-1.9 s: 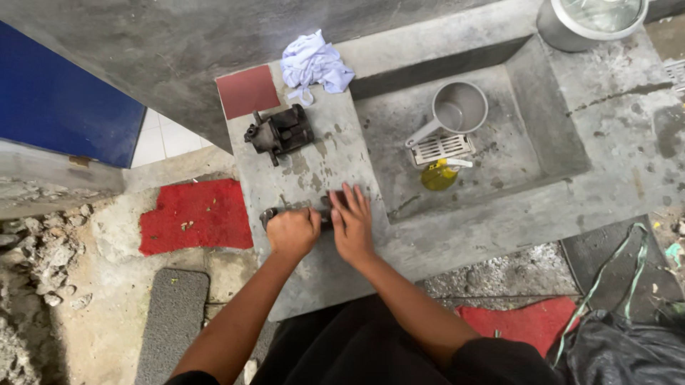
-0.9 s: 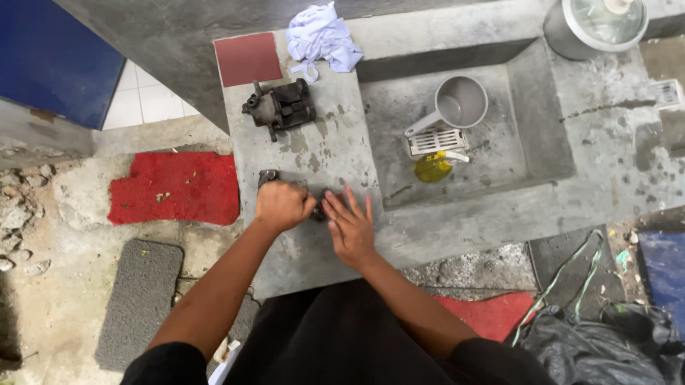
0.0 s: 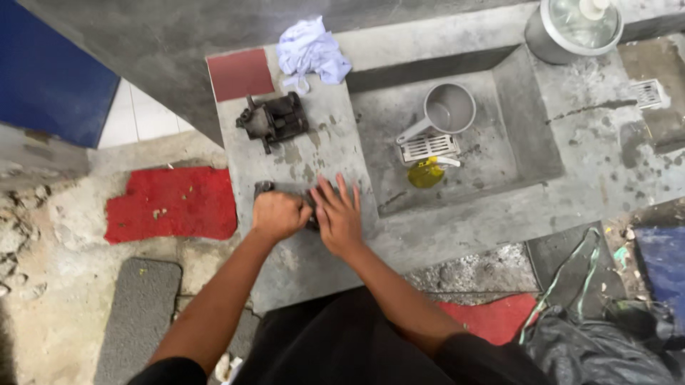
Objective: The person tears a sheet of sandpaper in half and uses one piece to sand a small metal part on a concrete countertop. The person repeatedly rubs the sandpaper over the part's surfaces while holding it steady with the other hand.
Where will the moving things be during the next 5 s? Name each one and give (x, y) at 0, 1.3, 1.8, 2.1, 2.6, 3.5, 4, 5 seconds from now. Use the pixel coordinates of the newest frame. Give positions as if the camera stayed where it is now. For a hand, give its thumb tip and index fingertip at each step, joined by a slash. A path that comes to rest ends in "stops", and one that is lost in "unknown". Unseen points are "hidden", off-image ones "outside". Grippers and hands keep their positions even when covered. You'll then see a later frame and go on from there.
dark metal caliper bracket: (298, 202) (298, 204) (299, 206) (299, 205) (295, 204) (296, 199) (295, 198) (295, 217)
small piece of red-brown sandpaper: (326, 191) (329, 194) (329, 190) (374, 190) (331, 198) (336, 197) (335, 192) (338, 211)
left hand: (310, 203)/(299, 209) (314, 208)/(302, 213) (314, 203)/(304, 208) (311, 203)/(299, 209) (306, 198)/(298, 207) (308, 192)/(297, 204) (308, 188)/(297, 201) (309, 213)/(298, 225)
right hand: (321, 214)/(315, 195) (322, 211)/(316, 195) (328, 205)/(323, 189) (374, 206)/(374, 189) (328, 217)/(327, 198) (333, 210)/(328, 194) (328, 203)/(324, 186) (338, 213)/(339, 199)

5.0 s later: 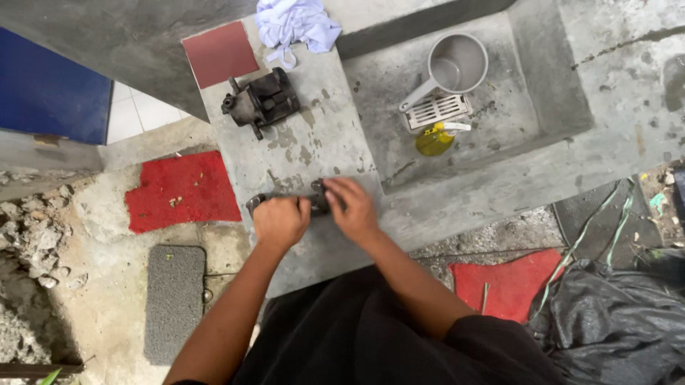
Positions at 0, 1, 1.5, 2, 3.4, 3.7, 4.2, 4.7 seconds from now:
small piece of red-brown sandpaper: (333, 192) (330, 190) (329, 188) (332, 207) (322, 192) (324, 197) (319, 187) (329, 208)
right hand: (333, 194)/(332, 180) (328, 208)/(324, 193) (329, 207)/(324, 191) (324, 216)/(320, 199) (318, 207)/(313, 190) (319, 207)/(314, 190) (318, 206)/(313, 191) (322, 212)/(317, 196)

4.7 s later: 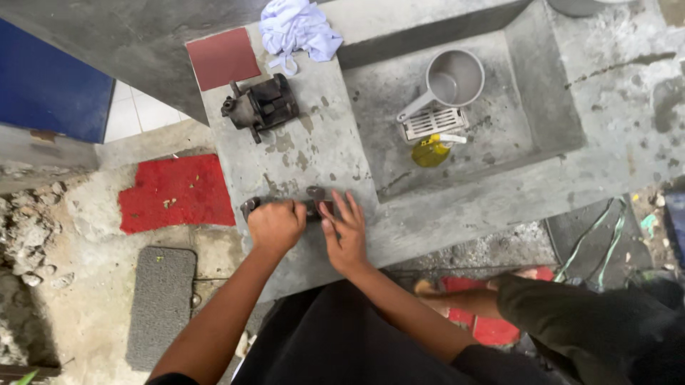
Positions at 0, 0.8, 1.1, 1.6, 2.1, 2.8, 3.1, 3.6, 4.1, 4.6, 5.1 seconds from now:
small piece of red-brown sandpaper: (329, 207) (323, 191) (326, 203) (327, 195) (330, 206) (329, 207) (331, 214) (325, 197) (329, 207) (331, 207) (324, 197)

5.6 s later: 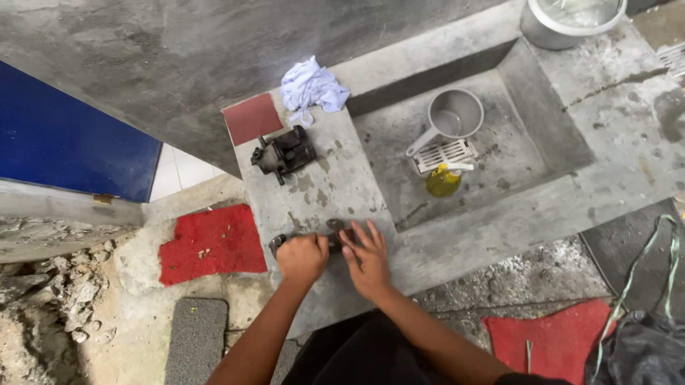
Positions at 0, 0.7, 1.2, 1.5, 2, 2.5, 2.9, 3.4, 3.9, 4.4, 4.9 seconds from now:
small piece of red-brown sandpaper: (349, 235) (346, 228) (348, 235) (350, 233) (344, 229) (337, 220) (340, 223) (344, 230) (352, 235) (331, 231) (322, 220)
right hand: (342, 238)/(337, 224) (339, 237)/(335, 222) (342, 239)/(337, 225) (341, 236)/(337, 222) (341, 241)/(337, 227) (335, 238)/(331, 224) (338, 235)/(333, 220) (340, 235)/(334, 221) (351, 248)/(346, 234) (326, 253)/(318, 234) (321, 245)/(313, 230)

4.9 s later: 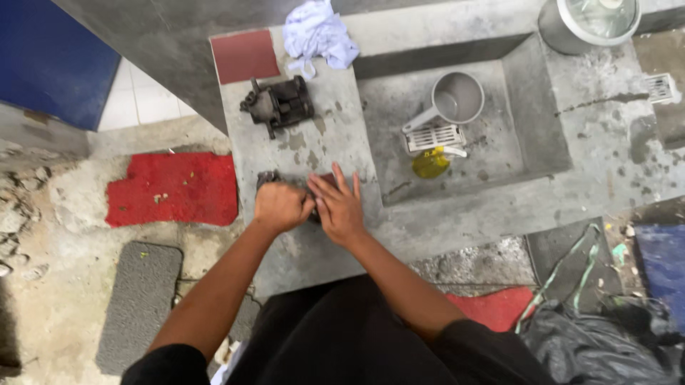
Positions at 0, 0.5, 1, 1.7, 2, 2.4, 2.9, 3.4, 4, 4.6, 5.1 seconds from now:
small piece of red-brown sandpaper: (325, 183) (341, 201) (328, 186) (337, 200) (336, 202) (337, 203) (335, 198) (327, 190) (334, 196) (319, 184) (328, 195)
left hand: (313, 198)/(301, 203) (314, 196)/(302, 202) (315, 200)/(303, 205) (312, 198)/(300, 203) (311, 201)/(299, 207) (308, 192)/(300, 199) (302, 174)/(293, 163) (297, 170)/(282, 159) (298, 169)/(282, 166) stops

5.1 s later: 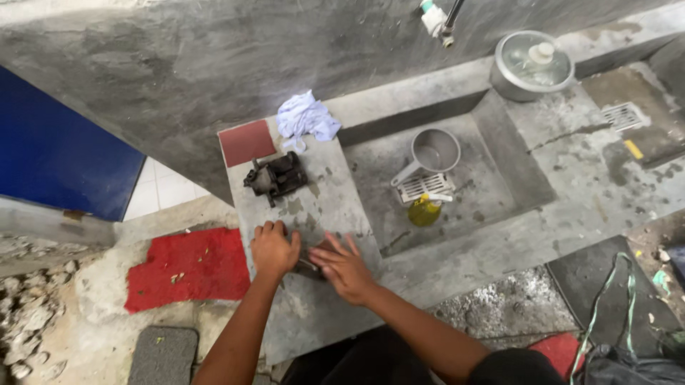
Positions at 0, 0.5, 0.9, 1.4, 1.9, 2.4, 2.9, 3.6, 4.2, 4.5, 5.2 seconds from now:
small piece of red-brown sandpaper: (324, 247) (331, 250) (333, 251) (315, 241) (319, 248) (331, 252) (321, 249) (338, 269) (327, 255) (318, 250) (311, 243)
right hand: (322, 261)/(309, 252) (325, 262)/(311, 254) (328, 264)/(314, 253) (319, 261)/(308, 254) (323, 265)/(310, 255) (322, 265)/(310, 255) (322, 267)/(309, 258) (350, 272)/(336, 258) (321, 267)/(309, 254) (320, 268)/(308, 256) (310, 264)/(300, 252)

